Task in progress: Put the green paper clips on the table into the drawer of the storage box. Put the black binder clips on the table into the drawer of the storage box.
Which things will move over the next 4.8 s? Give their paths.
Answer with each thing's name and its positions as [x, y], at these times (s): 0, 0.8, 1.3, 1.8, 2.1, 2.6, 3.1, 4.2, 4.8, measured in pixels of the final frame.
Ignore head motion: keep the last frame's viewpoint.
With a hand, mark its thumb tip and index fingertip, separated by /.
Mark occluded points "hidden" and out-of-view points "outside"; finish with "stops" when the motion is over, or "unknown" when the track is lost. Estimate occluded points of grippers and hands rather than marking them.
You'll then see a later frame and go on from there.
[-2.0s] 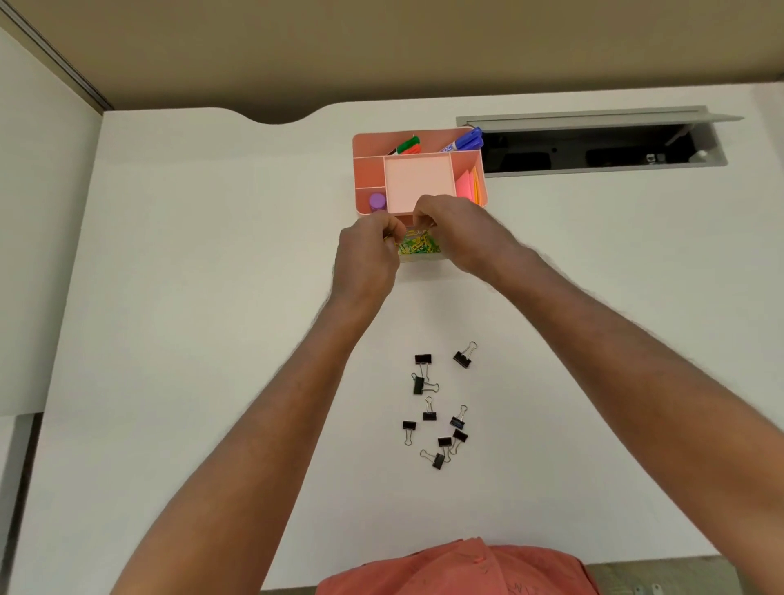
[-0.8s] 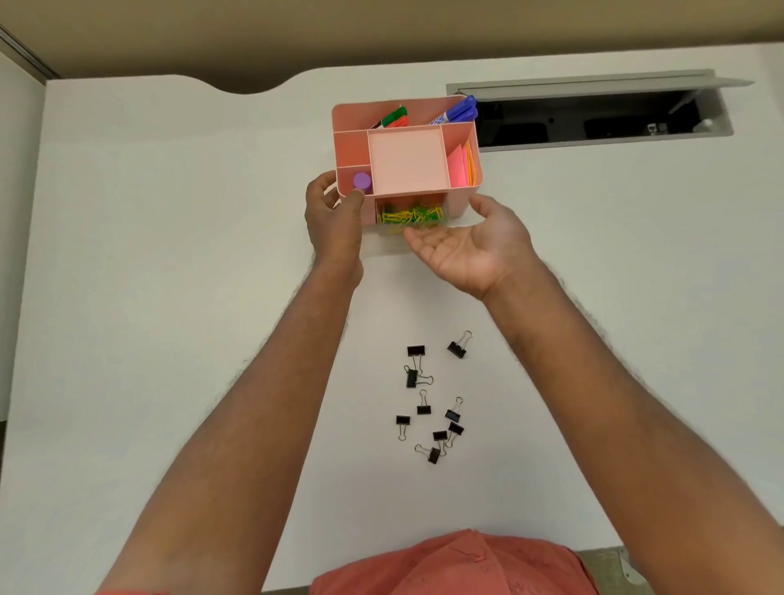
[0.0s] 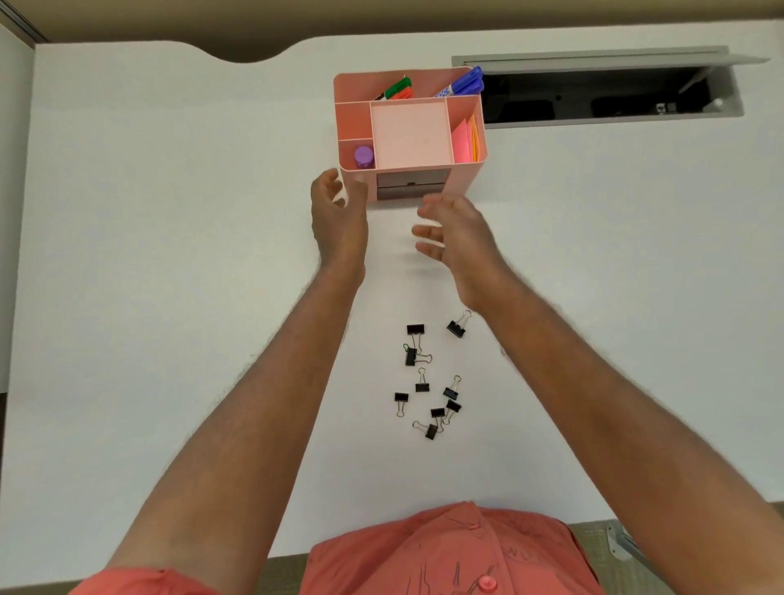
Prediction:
clear drawer with colored paper clips: [410, 179] [410, 179] [410, 179] [410, 179] [408, 178] [414, 192] [409, 196] [404, 178] [412, 177]
green paper clip: [405, 348] [405, 348] [420, 348] [424, 258] [426, 203] [423, 234] hidden hidden hidden
black binder clip: [415, 331] [436, 336] [424, 322] [412, 308] stops
left hand: [357, 178]/[340, 174] [410, 373]/[409, 362] [403, 374]/[400, 360] [353, 184]/[334, 189] [367, 150]/[341, 159] stops
right hand: [429, 209]/[423, 205] [460, 364]/[437, 336] [422, 355]/[427, 347] [435, 241]/[433, 234] [422, 187]/[414, 185] [417, 217]/[410, 214] [437, 197]/[430, 186] [424, 181]/[408, 180] [418, 236]/[414, 191]

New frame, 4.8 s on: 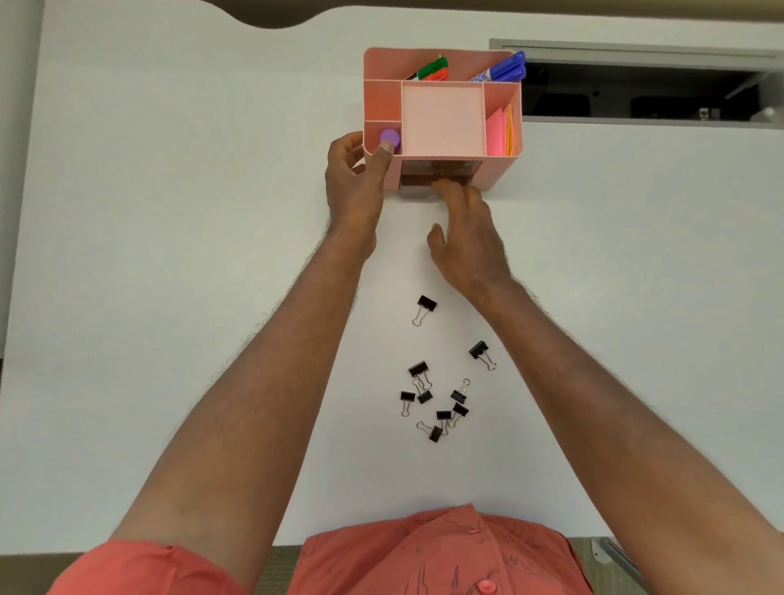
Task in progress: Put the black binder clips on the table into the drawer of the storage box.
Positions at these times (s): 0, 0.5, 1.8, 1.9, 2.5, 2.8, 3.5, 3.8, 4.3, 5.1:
clear plastic drawer: [429, 180] [434, 204] stops
black binder clip: [479, 352] [479, 352] [484, 388] hidden hidden hidden hidden hidden hidden hidden
black binder clip: [419, 371] [419, 371] [419, 370] [420, 370] [410, 359] [391, 312] hidden hidden hidden hidden
black binder clip: [459, 395] [459, 395] [459, 395] [459, 395] [471, 360] [468, 216] [444, 202] stops
left hand: [391, 136]/[366, 137] [383, 149]/[360, 154] [412, 388]/[422, 370] [411, 387]/[426, 368] [406, 363]/[414, 358] [383, 310]/[394, 297] [418, 192]/[432, 194] [428, 212]/[437, 204] [415, 410]/[422, 370] [417, 407]/[422, 382]
right hand: [439, 231]/[440, 183] [451, 262]/[447, 216] [480, 411]/[457, 384] [479, 412]/[450, 387] [468, 373]/[474, 364] [469, 231]/[476, 220] [475, 196]/[461, 197] [486, 246]/[471, 239] [465, 426]/[448, 395] [428, 447]/[447, 389]

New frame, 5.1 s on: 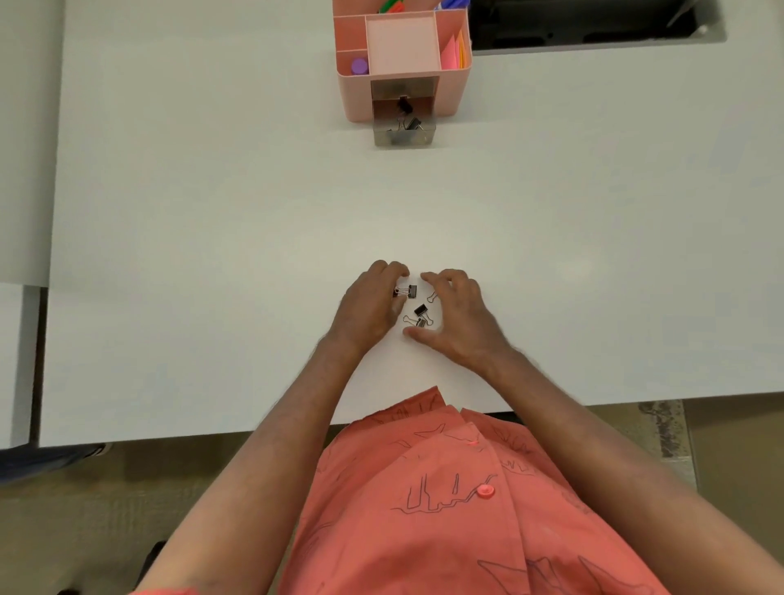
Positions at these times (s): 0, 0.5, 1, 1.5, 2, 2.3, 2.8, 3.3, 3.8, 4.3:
clear plastic drawer: [403, 126] [403, 126] [403, 126] [403, 126] [403, 126] [403, 126] [403, 126] [403, 126] [403, 122] [399, 105]
pair of black binder clips: [405, 292] [406, 294] [403, 278] [400, 220] [384, 118] [383, 106] [394, 108] [387, 112] [387, 112] hidden
bunch of black binder clips: [424, 313] [433, 295] [435, 277] [429, 231] [423, 117] [407, 112] [410, 111] [405, 117] [405, 117] hidden
left hand: [401, 299]/[404, 278] [406, 300]/[404, 289] [406, 286]/[406, 275] [408, 229]/[409, 216] [379, 129]/[391, 111] [377, 119]/[391, 101] [381, 107]/[401, 99] [368, 93]/[369, 88] [354, 67]/[338, 55] [351, 68]/[335, 57]
right hand: [413, 330]/[427, 282] [426, 304]/[432, 294] [432, 283]/[433, 277] [411, 212]/[412, 211] [432, 125]/[417, 113] [414, 115]/[404, 122] [410, 111]/[399, 111] [441, 109]/[429, 100] [435, 115]/[409, 132] [433, 76]/[409, 102]

